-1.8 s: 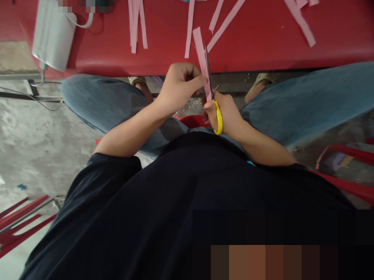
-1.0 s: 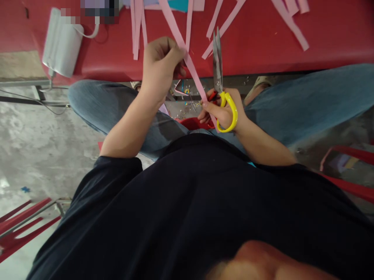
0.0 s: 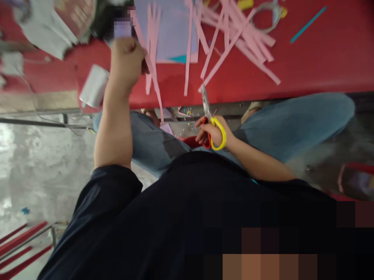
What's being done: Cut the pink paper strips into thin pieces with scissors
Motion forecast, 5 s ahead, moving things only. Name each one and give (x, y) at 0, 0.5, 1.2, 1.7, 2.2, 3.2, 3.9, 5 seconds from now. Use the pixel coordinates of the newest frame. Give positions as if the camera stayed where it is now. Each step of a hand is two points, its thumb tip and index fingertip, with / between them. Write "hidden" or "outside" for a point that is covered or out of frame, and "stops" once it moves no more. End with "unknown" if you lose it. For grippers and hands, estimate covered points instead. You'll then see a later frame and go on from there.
yellow and red handled scissors: (210, 119) (208, 117) (210, 117) (208, 119) (209, 119) (244, 105) (218, 117) (217, 117)
pink paper strip: (158, 64) (147, 51) hidden hidden hidden hidden hidden hidden
pink paper strip: (189, 45) (189, 45) (189, 45) (189, 45) (194, 47) (219, 57) (217, 93) (212, 97)
right hand: (197, 125)/(197, 126) (196, 126)/(197, 124) (199, 129)/(198, 127) (197, 130)/(197, 130) (198, 131)/(197, 127) (227, 122)/(223, 101) (217, 128)/(201, 120) (213, 125)/(199, 118)

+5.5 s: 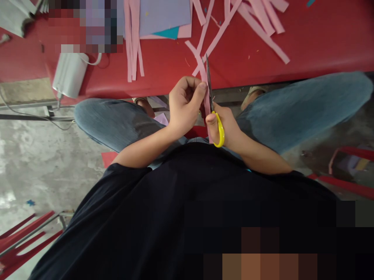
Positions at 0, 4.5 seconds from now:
pink paper strip: (204, 80) (205, 91)
left hand: (205, 82)/(199, 91) (208, 89)/(200, 99)

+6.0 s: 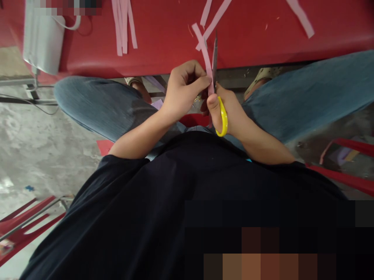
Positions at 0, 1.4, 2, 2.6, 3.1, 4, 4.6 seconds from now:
yellow and red handled scissors: (216, 91) (214, 90) (229, 80) (220, 88) (219, 91) (227, 83) (226, 83)
pink paper strip: (209, 70) (207, 65) (209, 80) (198, 70) (194, 79) (186, 56) (163, 40)
left hand: (215, 66)/(201, 84) (208, 75)/(203, 83) (210, 68)/(202, 80) (199, 37)/(194, 60) (176, 9)/(178, 38) (189, 41)/(180, 60) (157, 20)/(157, 38)
right hand: (205, 96)/(199, 95) (203, 99)/(205, 103) (204, 84)/(209, 89) (197, 97)/(205, 98) (197, 99)/(204, 99) (210, 82)/(208, 96) (204, 94)/(207, 95)

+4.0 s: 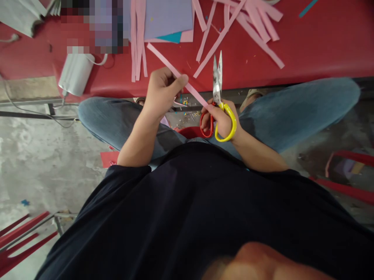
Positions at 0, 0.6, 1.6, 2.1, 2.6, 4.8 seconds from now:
yellow and red handled scissors: (219, 102) (218, 102) (236, 97) (244, 94) (239, 96) (207, 121)
pink paper strip: (186, 83) (169, 73) hidden hidden hidden hidden
pink paper strip: (224, 33) (224, 33) (224, 33) (224, 33) (224, 33) (191, 58)
left hand: (187, 73)/(181, 85) (164, 60)/(164, 72) (182, 28)/(184, 20) (203, 89)/(199, 75) (194, 91)/(196, 91) (188, 103)/(185, 109)
right hand: (204, 102)/(204, 112) (201, 110)/(204, 111) unknown

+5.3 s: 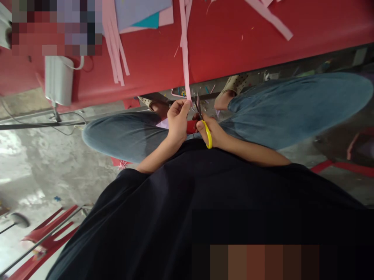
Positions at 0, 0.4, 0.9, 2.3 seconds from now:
pink paper strip: (185, 51) (188, 60) (189, 63) (189, 66)
left hand: (190, 99)/(190, 106) (195, 96)/(193, 105) (198, 95)/(197, 104) (197, 95)/(197, 107)

